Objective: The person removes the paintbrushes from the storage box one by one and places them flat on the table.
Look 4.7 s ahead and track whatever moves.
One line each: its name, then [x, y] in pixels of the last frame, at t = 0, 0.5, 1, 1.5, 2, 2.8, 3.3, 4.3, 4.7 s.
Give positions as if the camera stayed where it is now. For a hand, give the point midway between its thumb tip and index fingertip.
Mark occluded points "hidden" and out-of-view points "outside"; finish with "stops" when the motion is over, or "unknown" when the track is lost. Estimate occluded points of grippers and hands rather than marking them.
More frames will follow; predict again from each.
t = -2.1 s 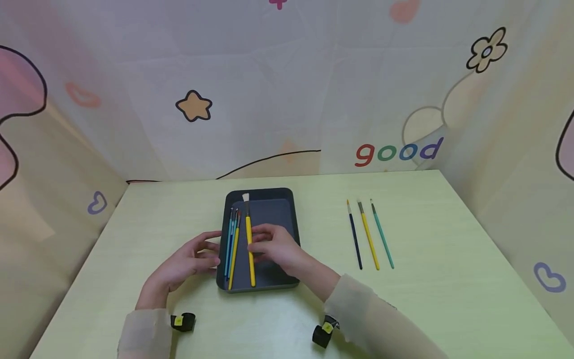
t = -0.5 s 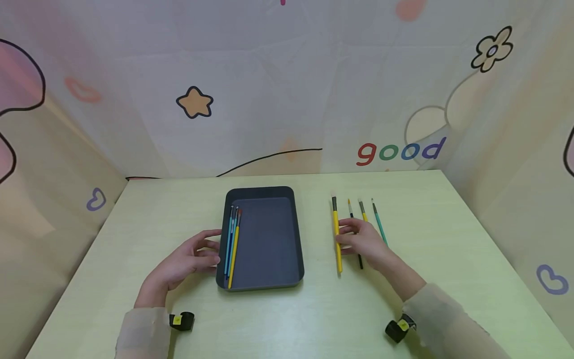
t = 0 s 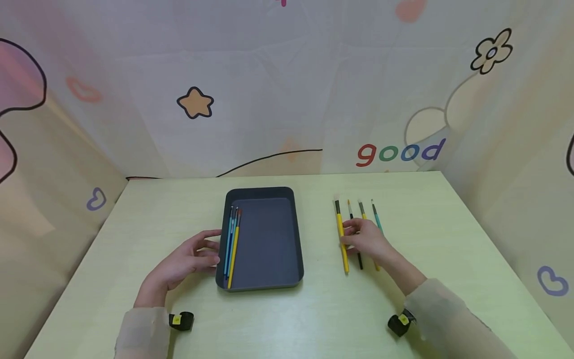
right hand: [340, 229] [339, 229] [340, 230] [340, 224] [314, 219] [264, 239] [245, 243] [238, 240] [234, 244]

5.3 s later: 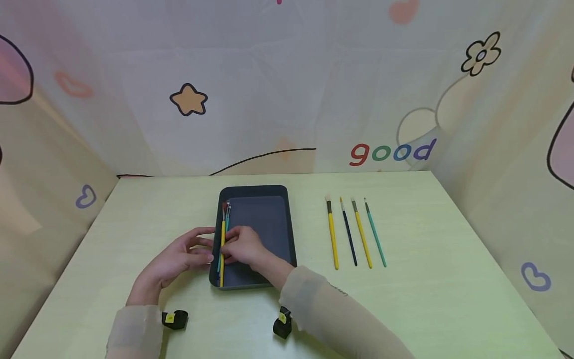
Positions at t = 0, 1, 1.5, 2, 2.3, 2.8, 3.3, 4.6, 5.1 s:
yellow paintbrush with brown bristles: [222, 244] [233, 239] [243, 238] [261, 236] [272, 234] [293, 223] [310, 225] [317, 233] [318, 234]
right hand: [228, 241] [238, 236] [248, 234] [264, 232] [275, 229] [293, 220] [311, 221] [318, 228] [309, 215]

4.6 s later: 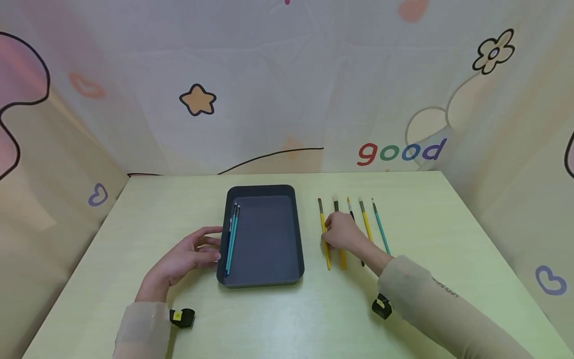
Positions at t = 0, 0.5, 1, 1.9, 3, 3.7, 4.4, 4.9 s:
right hand: [325, 228] [316, 215] [280, 221] [241, 234] [234, 232] [235, 230] [235, 232] [243, 228]

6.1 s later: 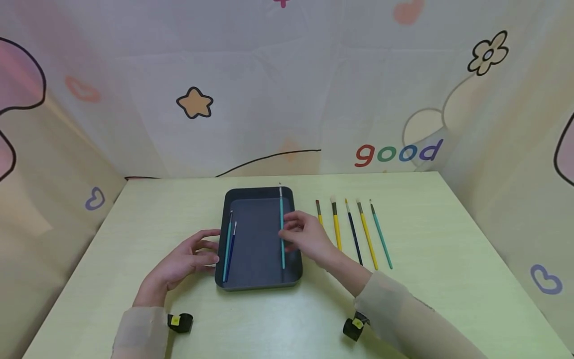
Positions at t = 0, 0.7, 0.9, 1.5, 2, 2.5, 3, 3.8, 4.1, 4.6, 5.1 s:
teal flat paintbrush: [282, 226] [305, 230] [308, 233] stops
right hand: [284, 223] [304, 227] [309, 228] [310, 230] [310, 232] [310, 230] [308, 226] [269, 233] [251, 239] [238, 240] [236, 240]

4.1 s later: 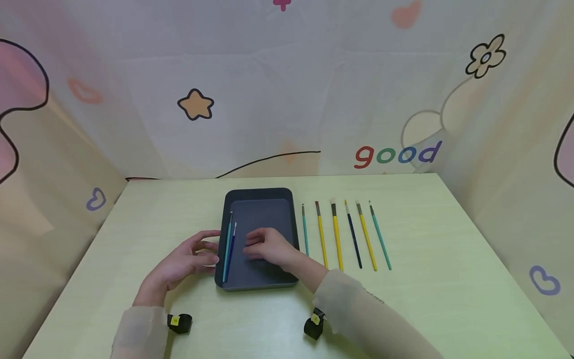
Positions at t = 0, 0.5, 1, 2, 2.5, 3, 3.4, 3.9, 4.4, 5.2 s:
small dark blue paintbrush: [231, 251] [229, 251] [227, 250] [230, 253] [240, 250] [254, 244] [272, 234] [290, 232] [295, 237] [295, 239]
dark gray storage tray: [258, 239] [258, 239] [258, 239] [258, 239] [258, 240] [257, 239] [251, 238] [246, 238] [244, 239] [241, 239]
right hand: [250, 240] [237, 240] [236, 240] [235, 241] [244, 240] [258, 234] [275, 225] [292, 221] [296, 226] [298, 229]

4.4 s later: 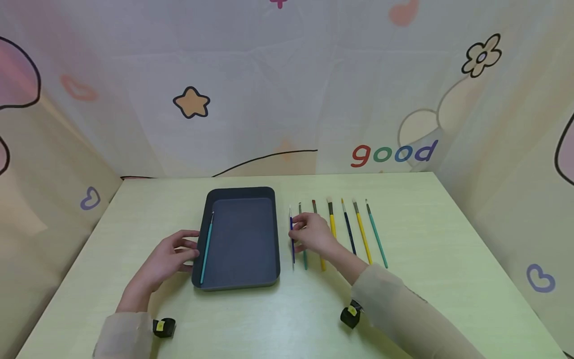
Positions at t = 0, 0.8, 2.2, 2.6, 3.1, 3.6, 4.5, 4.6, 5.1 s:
right hand: [293, 225] [295, 228] [255, 226] [233, 237] [227, 233] [221, 231] [213, 241] stops

